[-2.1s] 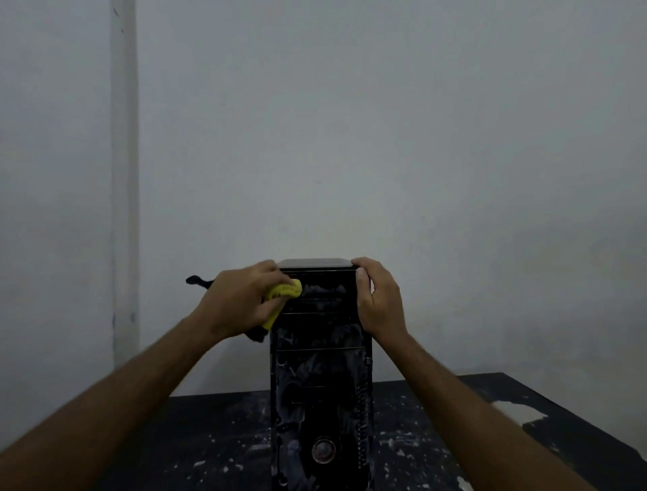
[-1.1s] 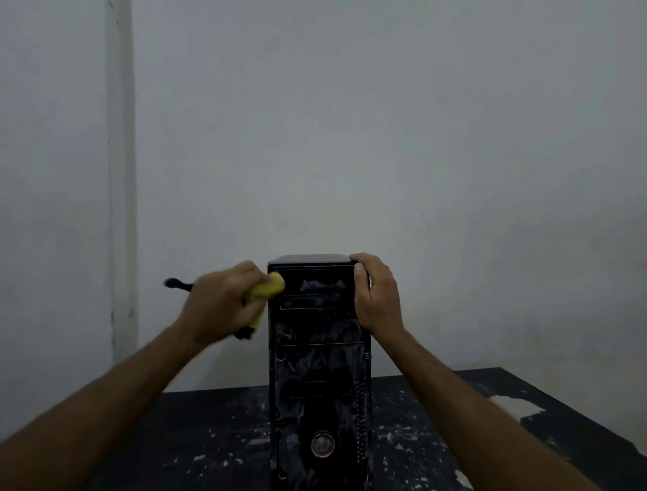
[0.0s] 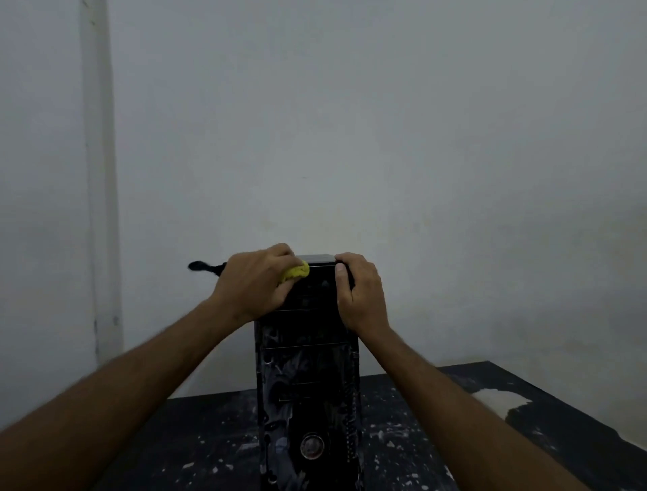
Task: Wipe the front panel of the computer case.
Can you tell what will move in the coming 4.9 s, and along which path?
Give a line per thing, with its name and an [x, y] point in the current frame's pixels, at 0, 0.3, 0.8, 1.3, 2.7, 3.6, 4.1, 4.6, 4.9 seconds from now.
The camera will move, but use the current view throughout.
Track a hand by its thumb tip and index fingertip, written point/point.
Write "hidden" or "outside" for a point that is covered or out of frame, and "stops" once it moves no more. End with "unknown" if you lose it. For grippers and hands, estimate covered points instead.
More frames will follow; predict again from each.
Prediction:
yellow cleaning cloth with black trim: [294, 271] [297, 272] [299, 276] [308, 265] [327, 291] [325, 298] [309, 303] [352, 295] [366, 308]
left hand: [303, 273]/[301, 264] [302, 277]/[307, 267] [296, 284]/[308, 271] [324, 272]/[319, 255] [255, 279]/[267, 262] [257, 277]/[270, 262] [256, 280]/[270, 262] [253, 285]/[265, 262] [252, 286]/[264, 262]
right hand: [342, 265]/[336, 261] [346, 265]/[337, 260] [349, 267]/[338, 258] [318, 256]/[313, 256] [314, 282]/[315, 275] [299, 265]/[299, 264] [288, 266]/[290, 265] [343, 292]/[345, 278] [355, 301]/[353, 290]

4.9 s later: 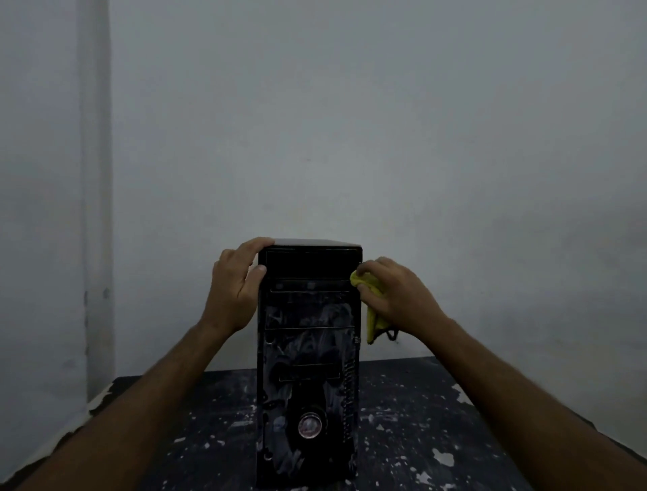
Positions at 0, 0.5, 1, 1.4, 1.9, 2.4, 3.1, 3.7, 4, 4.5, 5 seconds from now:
yellow cleaning cloth with black trim: [371, 295] [368, 299] [371, 298] [363, 339] [352, 336] [340, 309] [342, 309] [319, 307] [317, 321] [263, 265] [233, 281]
left hand: [258, 266]/[271, 242] [258, 256]/[269, 239] [261, 260]/[268, 241] [258, 259]/[267, 240] [258, 260]/[266, 242] [260, 261]/[268, 241] [259, 261]/[267, 240] [257, 261]/[268, 242] [253, 265]/[260, 251] [268, 268]/[274, 258] [241, 275]/[235, 266]
right hand: [360, 286]/[359, 275] [355, 291]/[357, 283] [354, 288]/[357, 280] [339, 315]/[339, 304] [332, 314]/[333, 302] [326, 293]/[329, 284] [321, 290]/[320, 280] [303, 287]/[305, 280] [296, 298]/[296, 292] [277, 259]/[258, 246] [342, 252]/[343, 242]

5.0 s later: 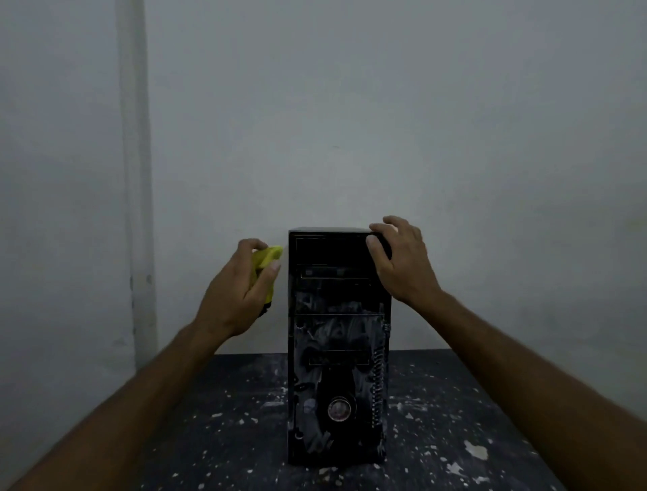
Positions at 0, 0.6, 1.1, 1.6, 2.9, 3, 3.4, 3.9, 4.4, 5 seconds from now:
yellow cleaning cloth with black trim: [264, 266] [280, 298] [299, 268] [316, 282] [283, 334] [283, 338] [284, 327] [283, 312] [316, 334] [329, 332]
left hand: [272, 261]/[266, 252] [290, 297]/[289, 288] [307, 269]/[305, 259] [329, 275]/[325, 272] [296, 335]/[293, 328] [295, 335]/[292, 329] [297, 324]/[291, 318] [299, 302]/[290, 301] [325, 332]/[316, 332] [338, 327]/[326, 330]

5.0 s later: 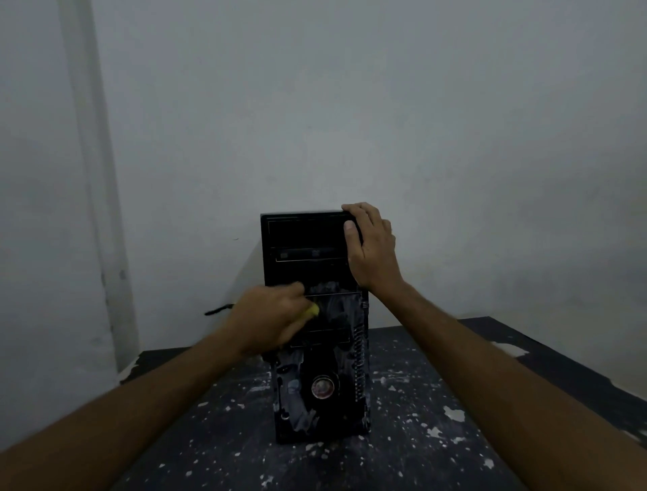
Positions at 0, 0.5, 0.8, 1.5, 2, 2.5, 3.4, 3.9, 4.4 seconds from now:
yellow cleaning cloth with black trim: [306, 313] [320, 305] [327, 306] [332, 287] [342, 287] [388, 294] [378, 316] [358, 303] [352, 313]
left hand: [315, 308]/[303, 311] [329, 302]/[317, 305] [336, 302]/[325, 301] [330, 296]/[327, 262] [350, 293]/[345, 263] [292, 257]/[291, 249] [279, 258]/[272, 212] [275, 260]/[272, 214] [276, 263]/[271, 213]
right hand: [352, 223]/[347, 209] [351, 222]/[345, 209] [351, 221]/[345, 208] [341, 265]/[338, 255] [336, 277]/[336, 264] [381, 271]/[385, 279] [357, 292]/[373, 291] [336, 280]/[352, 274] [331, 295]/[348, 283]

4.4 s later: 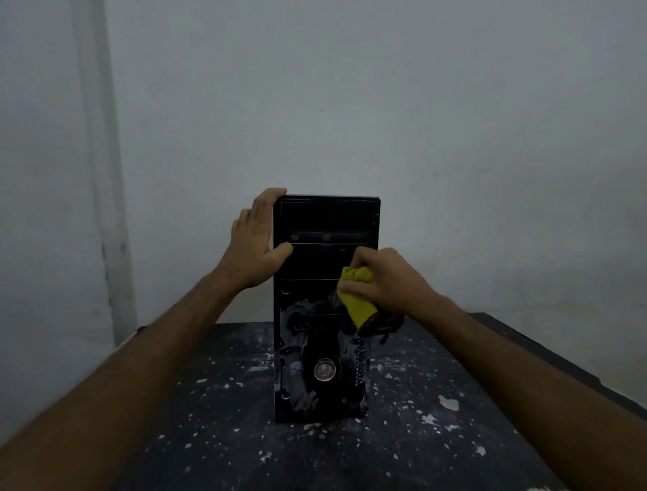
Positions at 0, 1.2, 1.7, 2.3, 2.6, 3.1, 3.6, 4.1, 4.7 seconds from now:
yellow cleaning cloth with black trim: [360, 300] [380, 314] [375, 308] [368, 297] [356, 295] [341, 294] [343, 299] [307, 308] [263, 312]
left hand: [287, 245]/[285, 194] [295, 279]/[267, 244] [294, 280]/[269, 258] [288, 287]/[267, 267] [289, 288]/[266, 265] [286, 288]/[266, 263] [273, 289]/[264, 282] [310, 312]/[316, 292] [277, 314]/[269, 297]
right hand: [340, 280]/[357, 270] [362, 305]/[372, 293] [374, 311]/[370, 295] [365, 304]/[365, 286] [353, 303]/[353, 287] [339, 301]/[339, 285] [335, 299]/[339, 286] [313, 291]/[305, 295] [357, 215]/[369, 193]

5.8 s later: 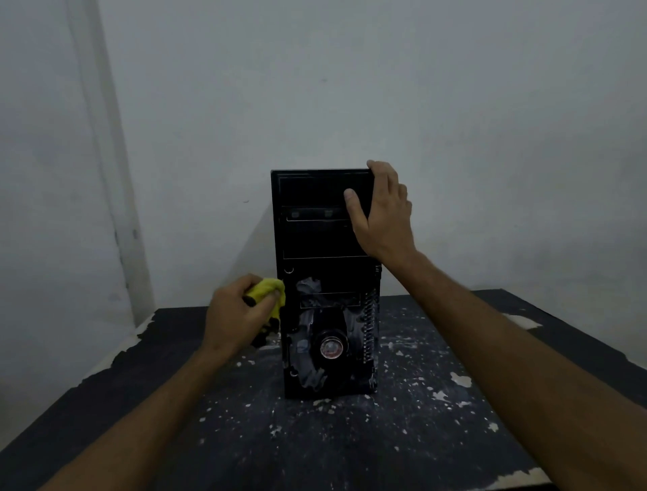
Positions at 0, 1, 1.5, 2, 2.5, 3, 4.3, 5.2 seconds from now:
yellow cleaning cloth with black trim: [267, 298] [268, 285] [300, 300] [309, 279] [309, 293] [336, 310] [392, 296] [389, 294]
left hand: [276, 294]/[272, 294] [279, 279]/[270, 281] [306, 306]/[303, 290] [317, 286]/[314, 272] [317, 281]/[313, 270] [336, 316]/[333, 284] [279, 347]/[275, 337] [276, 346]/[273, 344]
right hand: [350, 192]/[369, 165] [351, 192]/[370, 167] [351, 192]/[369, 167] [352, 192]/[371, 166] [335, 262]/[335, 257] [342, 299]/[337, 297] [387, 292]/[386, 286] [381, 299]/[381, 287]

